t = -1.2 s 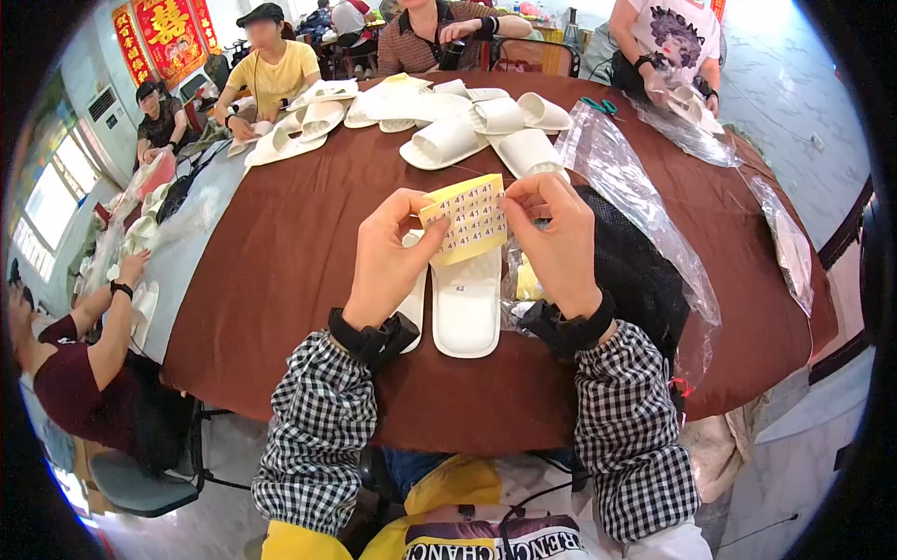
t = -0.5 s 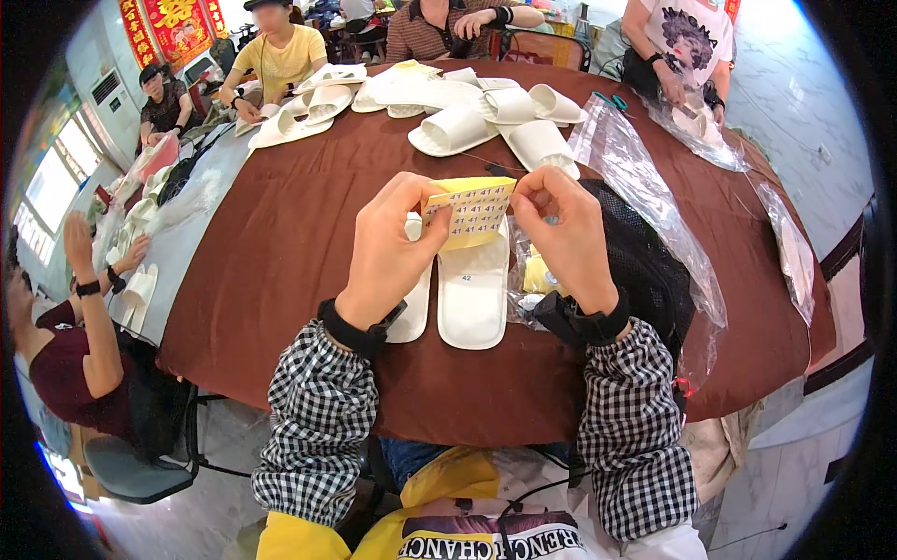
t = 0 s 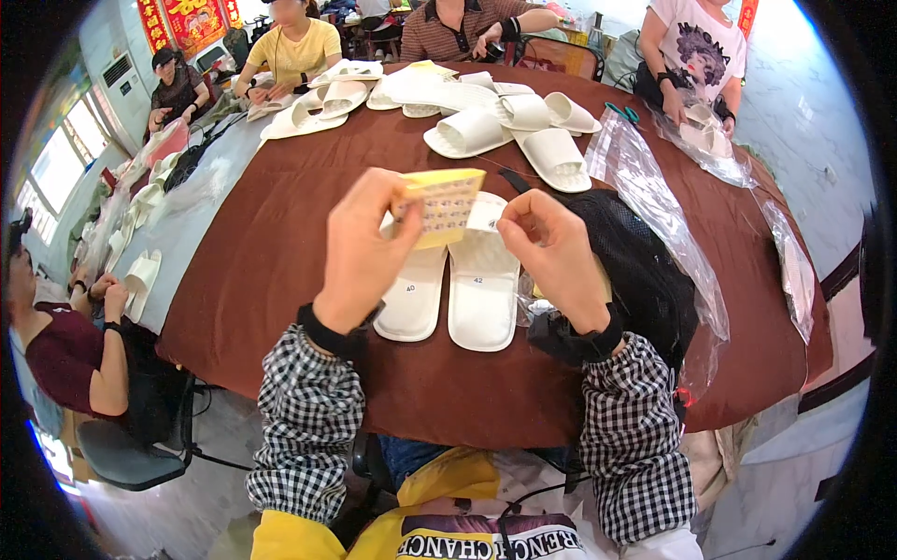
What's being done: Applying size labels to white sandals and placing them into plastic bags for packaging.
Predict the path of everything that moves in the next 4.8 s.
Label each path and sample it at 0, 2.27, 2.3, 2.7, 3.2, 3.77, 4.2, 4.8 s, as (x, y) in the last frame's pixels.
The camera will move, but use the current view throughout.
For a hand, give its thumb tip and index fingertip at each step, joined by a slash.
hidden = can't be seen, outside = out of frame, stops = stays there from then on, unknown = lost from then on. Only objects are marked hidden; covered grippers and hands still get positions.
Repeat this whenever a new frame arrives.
yellow sheets of size 41 stickers: (440, 206) (406, 181) (406, 181) (398, 186) (389, 198) (364, 195) (354, 197) (356, 204)
small round size 41 sticker: (498, 224) hidden hidden (346, 299) stops
left hand: (413, 203)/(405, 198) (387, 170)/(389, 165) (386, 170)/(389, 166) (381, 175)/(384, 171) (371, 188)/(375, 184) (345, 186)/(349, 183) (335, 188)/(338, 185) (338, 196)/(342, 193)
right hand: (503, 228)/(508, 225) (448, 271)/(463, 268) (448, 271)/(463, 267) (444, 270)/(459, 262) (450, 265)/(459, 260) (485, 270)/(483, 271) (477, 272)/(477, 267) (475, 270)/(477, 268)

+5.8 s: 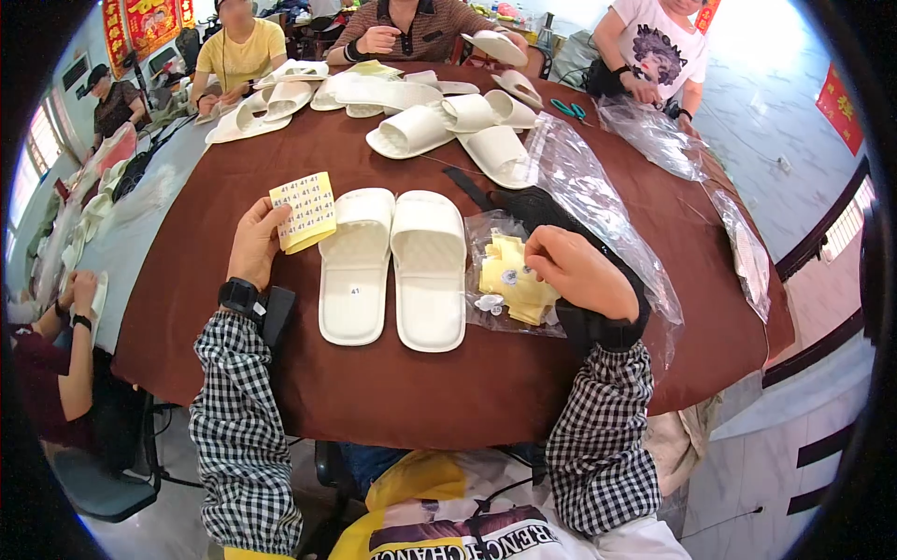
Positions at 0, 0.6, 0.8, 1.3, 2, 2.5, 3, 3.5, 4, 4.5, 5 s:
yellow sheets of size 41 stickers: (303, 211) (289, 220) (288, 227) (281, 225) (462, 250) (497, 247) (558, 232) (475, 213) (292, 180) (282, 211) (291, 197)
small clear bag of yellow label sheets: (513, 276) (513, 276) (513, 276) (513, 276) (513, 276) (524, 275) (573, 269) (545, 264) (538, 262) (556, 262) (556, 262)
black mesh pouch: (583, 245) (583, 245) (583, 245) (583, 245) (566, 263) (589, 247) (602, 240) (614, 286) (613, 285) (601, 255) (601, 255)
long clear plastic bag: (603, 209) (603, 209) (603, 209) (594, 201) (638, 219) stops
small round size 42 sticker: (534, 273) (490, 277) (487, 279) (492, 276) hidden hidden hidden hidden hidden hidden hidden
left hand: (285, 205)/(290, 200) (271, 215)/(274, 211) (270, 221)/(274, 215) (263, 221)/(267, 213) (446, 291)/(466, 241) (492, 324)/(506, 248) (563, 304)/(567, 233) (462, 251)/(460, 191) (266, 187)/(277, 169) (259, 210)/(279, 196) (291, 214)/(291, 181)
right hand: (531, 258)/(536, 256) (498, 269)/(503, 266) (494, 269)/(500, 264) (546, 209)/(545, 197) (560, 251)/(558, 230) (598, 230)/(598, 228) (611, 225)/(610, 226) (547, 284)/(565, 248) (528, 295)/(528, 254) (530, 274)/(525, 212) (408, 250)/(400, 216)

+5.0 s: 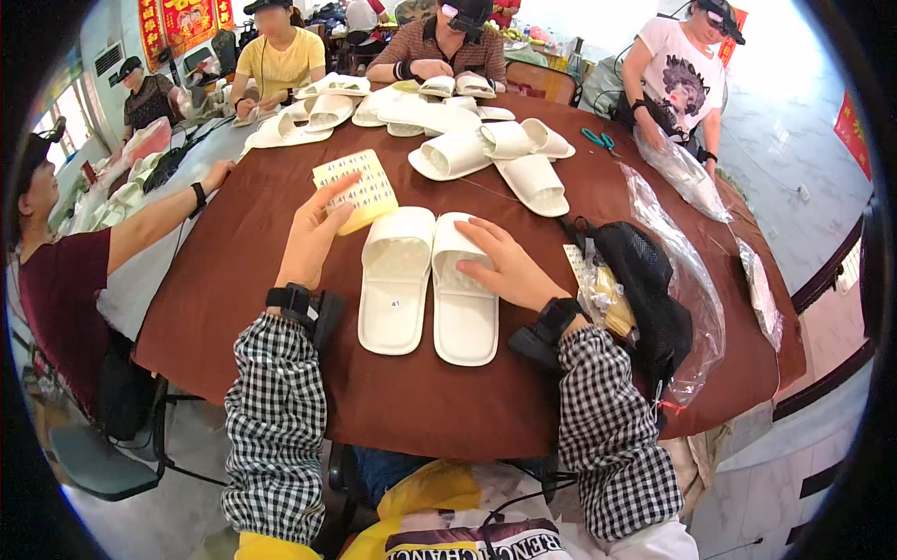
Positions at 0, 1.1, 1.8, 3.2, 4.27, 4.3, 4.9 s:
yellow sheets of size 41 stickers: (356, 190) (385, 216) (433, 229) (397, 207) (402, 191) stops
white slide sandal: (464, 288) (485, 300) (478, 284) stops
small round size 41 sticker: hidden hidden hidden (462, 241) hidden hidden (485, 292)
left hand: (355, 207)/(358, 175) (386, 231)/(391, 206) (435, 256)/(440, 199) (395, 240)/(408, 198) (398, 217)/(419, 179) stops
right hand: (464, 261)/(460, 227) (481, 257)/(476, 209) (465, 260)/(478, 219) (475, 225)/(462, 232) (498, 285)/(508, 284) (500, 284)/(509, 282) (496, 277)/(502, 285)

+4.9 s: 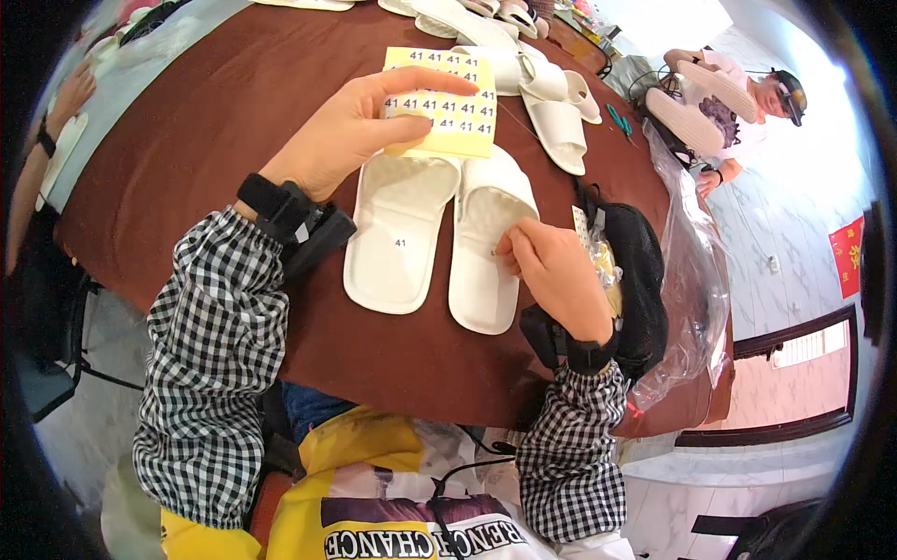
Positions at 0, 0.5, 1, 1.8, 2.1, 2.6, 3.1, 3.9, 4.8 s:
yellow sheets of size 41 stickers: (440, 102) (429, 105) (425, 106) (405, 101) (374, 78) (378, 77) (374, 70) (441, 80) (276, 65)
white slide sandal: (399, 224) (399, 224) (399, 224) (399, 224) (399, 224) (399, 224) (399, 224) (323, 156) (190, 87)
white slide sandal: (491, 239) (491, 239) (491, 239) (491, 239) (491, 239) (491, 239) (491, 239) (406, 130) (249, 56)
white slide sandal: (491, 70) (491, 70) (491, 70) (491, 70) (491, 70) (491, 70) (491, 70) (491, 70) (404, 91)
white slide sandal: (555, 130) (555, 130) (555, 130) (555, 130) (555, 130) (555, 130) (555, 130) (556, 126) (488, 135)
left hand: (431, 134)/(474, 98) (422, 134)/(456, 96) (419, 132)/(451, 95) (400, 123)/(429, 92) (377, 95)/(398, 61) (389, 93)/(399, 56) (388, 90)/(394, 48) (440, 170)/(465, 75) (257, 105)/(285, 78)
right hand: (513, 240)/(515, 249) (506, 249)/(504, 244) (500, 254)/(508, 246) (512, 299)/(501, 255) (514, 290)/(513, 251) (516, 300)/(511, 257) (531, 241)/(541, 212) (536, 137)/(541, 124) (511, 181)/(483, 173)

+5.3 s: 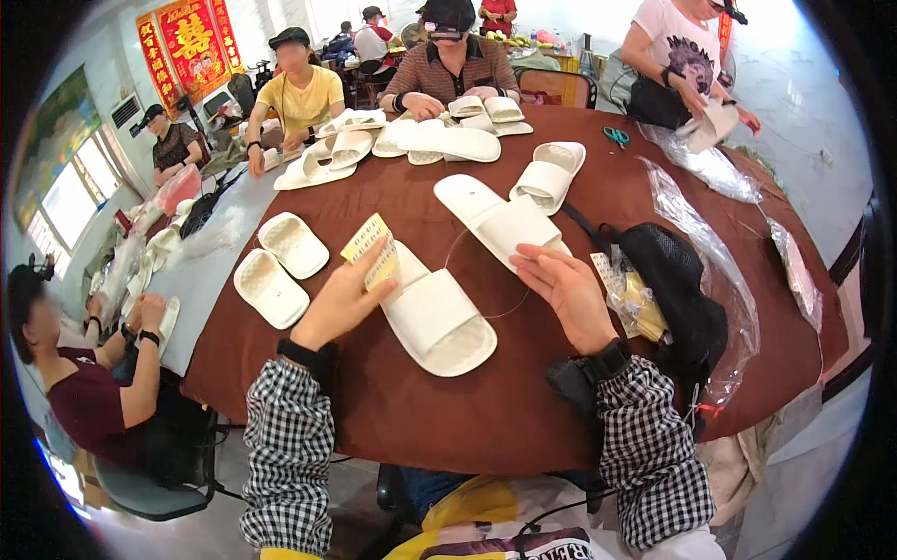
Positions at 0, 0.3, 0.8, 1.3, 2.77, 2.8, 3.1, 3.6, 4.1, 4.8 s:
yellow sheets of size 41 stickers: (371, 253) (399, 277) (420, 183) (485, 202) (394, 259) (392, 258) (367, 237) (464, 251) (473, 264) (478, 264)
white slide sandal: (432, 314) (445, 321) (450, 321) (496, 314) (518, 301) (519, 300) (526, 303) stops
white slide sandal: (502, 228) (477, 258) (484, 261) (486, 255) (454, 308) stops
left hand: (392, 284)/(383, 240) (410, 307)/(409, 257) (416, 223)/(435, 179) (479, 230)/(476, 228) (421, 279)/(397, 286) (423, 279)/(397, 286) (397, 250)/(385, 256) (480, 313)/(484, 242) (486, 341)/(492, 256) (495, 341)/(495, 261)
right hand: (550, 252)/(525, 247) (503, 291)/(488, 296) (453, 378)/(421, 360) (498, 349)/(492, 345) (545, 308)/(528, 298) (546, 308)/(528, 299) (552, 311)/(546, 307) (539, 316)/(542, 311) (546, 314)/(552, 313) (652, 281)/(657, 281)

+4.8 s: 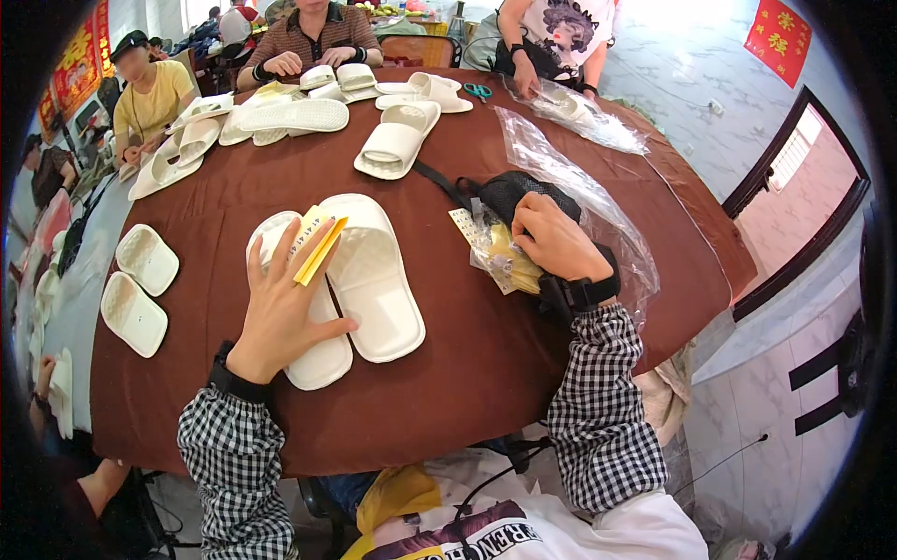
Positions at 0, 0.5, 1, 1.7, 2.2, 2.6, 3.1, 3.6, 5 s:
yellow sheets of size 41 stickers: (317, 245) (318, 246) (289, 223) (316, 258) (333, 237) (340, 247) (338, 249) (325, 239) hidden
small round size 41 sticker: hidden hidden hidden hidden (373, 223) (372, 234) (372, 232) (373, 244) hidden
left hand: (352, 327)/(334, 239) (354, 326)/(337, 239) (314, 272)/(309, 215) (321, 283)/(317, 238) (330, 247)/(331, 217) (341, 261)/(345, 228) (343, 264)/(346, 230) (326, 259)/(327, 225) unknown
right hand: (519, 235)/(524, 234) (518, 238)/(519, 233) (514, 234)/(514, 228) (343, 268)/(339, 216) (379, 236)/(377, 218) (374, 240)/(380, 230) (379, 235)/(386, 229) (383, 246)/(386, 243) (391, 279)/(402, 272)

